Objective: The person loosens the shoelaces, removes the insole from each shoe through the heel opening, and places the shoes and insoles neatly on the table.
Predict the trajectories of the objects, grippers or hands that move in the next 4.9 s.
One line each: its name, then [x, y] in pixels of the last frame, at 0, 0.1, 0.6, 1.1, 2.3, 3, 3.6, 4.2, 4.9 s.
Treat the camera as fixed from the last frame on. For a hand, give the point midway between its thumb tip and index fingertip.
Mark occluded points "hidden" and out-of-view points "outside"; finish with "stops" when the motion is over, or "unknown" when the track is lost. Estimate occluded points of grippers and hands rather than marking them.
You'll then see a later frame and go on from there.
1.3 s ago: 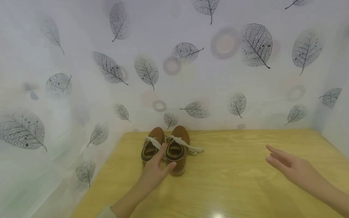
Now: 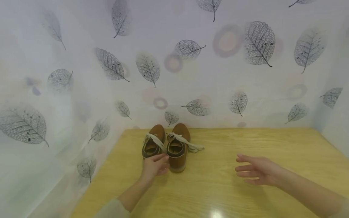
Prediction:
left hand: [166, 156] [165, 156] [164, 152] [163, 149] [174, 150] [174, 152] [179, 153] [178, 151] [177, 149]
right hand: [238, 159] [235, 158] [221, 156] [212, 152] [186, 151] [187, 154] [188, 155] [192, 157] [195, 158]

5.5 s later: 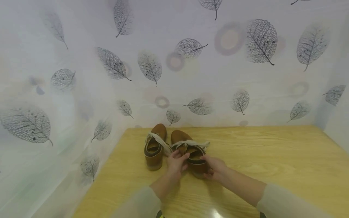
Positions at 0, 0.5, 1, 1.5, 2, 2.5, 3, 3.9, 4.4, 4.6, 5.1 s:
brown leather shoe: [190, 153] [192, 154] [194, 156] [194, 159] [195, 160] [197, 161] [199, 163] [207, 171] [211, 176] stops
cream shoelace: [189, 144] [190, 145] [191, 147] [191, 149] [195, 150] [196, 152] [197, 156] [207, 165] [211, 169] [210, 169] [207, 170]
left hand: [183, 152] [186, 154] [190, 157] [188, 151] [195, 156] [194, 156] [196, 159] [207, 170] [205, 177] [201, 178] [199, 175]
right hand: [201, 159] [206, 160] [208, 162] [214, 163] [216, 163] [220, 163] [223, 161] [238, 169] [241, 173] stops

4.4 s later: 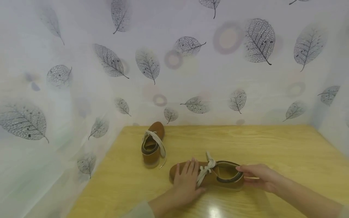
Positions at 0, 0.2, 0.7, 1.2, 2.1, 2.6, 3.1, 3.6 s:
cream shoelace: [207, 167] [207, 168] [203, 168] [199, 172] [194, 170] [191, 172] [188, 171] [186, 167]
left hand: [202, 175] [198, 176] [195, 173] [190, 186] [177, 181] [168, 180] [156, 175] [148, 165]

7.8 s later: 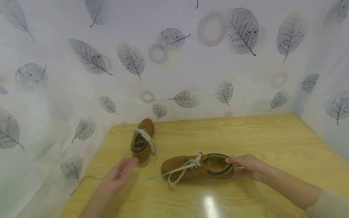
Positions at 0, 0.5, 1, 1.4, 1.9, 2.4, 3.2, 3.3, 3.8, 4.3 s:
cream shoelace: [172, 173] [172, 173] [172, 173] [172, 173] [172, 173] [172, 173] [179, 171] [180, 170] [183, 165] [176, 162]
left hand: [127, 158] [152, 154] [171, 154] [180, 154] [187, 153] [194, 155] [198, 159] [197, 158] [189, 147] [173, 136]

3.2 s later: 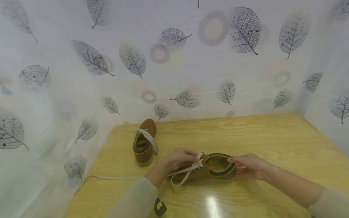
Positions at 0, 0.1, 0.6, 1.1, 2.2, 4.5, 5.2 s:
cream shoelace: [181, 171] [182, 170] [185, 165] [178, 162] [167, 155] [166, 169] [166, 169]
left hand: [200, 159] [199, 158] [191, 147] [175, 137] [122, 129] unknown

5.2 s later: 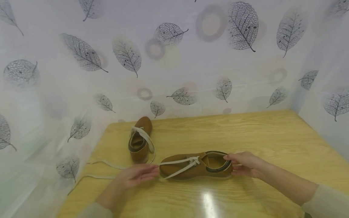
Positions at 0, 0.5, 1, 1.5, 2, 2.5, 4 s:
cream shoelace: [162, 167] [162, 167] [162, 167] [162, 167] [197, 160] [196, 160] [192, 159]
left hand: [155, 167] [171, 165] [186, 162] [194, 162] [198, 161] [198, 164] [195, 163]

